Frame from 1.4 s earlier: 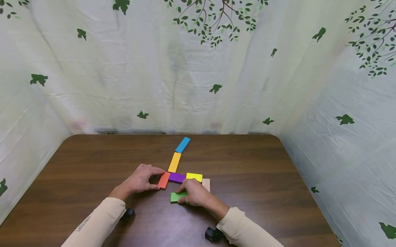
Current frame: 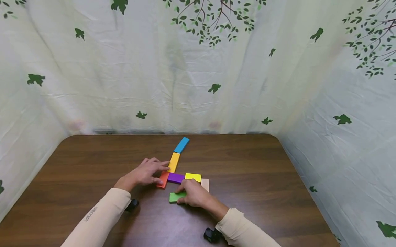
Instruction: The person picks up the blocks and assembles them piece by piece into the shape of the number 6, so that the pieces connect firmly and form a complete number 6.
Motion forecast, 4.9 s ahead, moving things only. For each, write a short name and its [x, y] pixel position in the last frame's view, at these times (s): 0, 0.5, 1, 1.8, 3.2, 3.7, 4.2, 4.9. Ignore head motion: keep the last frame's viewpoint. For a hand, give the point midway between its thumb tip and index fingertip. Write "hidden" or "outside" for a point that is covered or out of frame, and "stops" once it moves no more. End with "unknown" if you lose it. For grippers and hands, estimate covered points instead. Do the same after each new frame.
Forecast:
green block: [178, 198] [178, 198] [178, 198] [178, 197] [165, 199] [163, 198] stops
right hand: [170, 198] [171, 197] [171, 198] [172, 197] [156, 200] [153, 199] stops

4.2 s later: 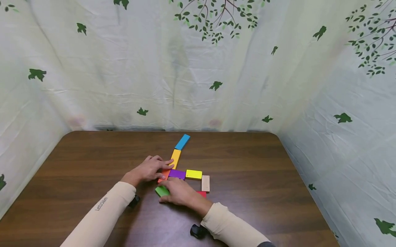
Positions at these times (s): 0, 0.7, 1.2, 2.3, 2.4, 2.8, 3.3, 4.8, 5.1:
red block: [202, 194] [202, 194] [202, 194] [202, 194] [202, 194] [202, 194] [197, 195] [186, 200] [183, 200]
right hand: [153, 194] [152, 194] [152, 193] [162, 189] [166, 188] [179, 191] [189, 196] [179, 201] [177, 201]

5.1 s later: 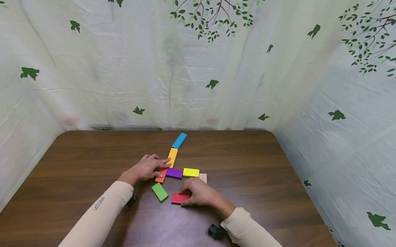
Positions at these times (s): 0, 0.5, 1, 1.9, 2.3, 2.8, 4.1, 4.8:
plain wooden block: [203, 178] [203, 178] [203, 178] [203, 178] [203, 178] [201, 181] [202, 185] [198, 191]
right hand: [174, 200] [171, 200] [170, 201] [170, 201] [175, 192] [193, 182] [198, 185] [193, 191]

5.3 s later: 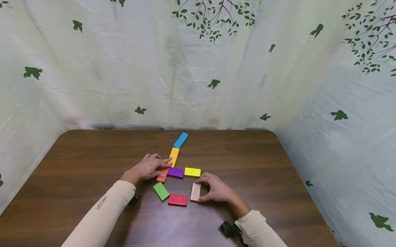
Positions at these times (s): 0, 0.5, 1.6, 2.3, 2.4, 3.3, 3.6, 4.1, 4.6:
right hand: [190, 192] [188, 193] [188, 191] [187, 173] [187, 172] [183, 172] stops

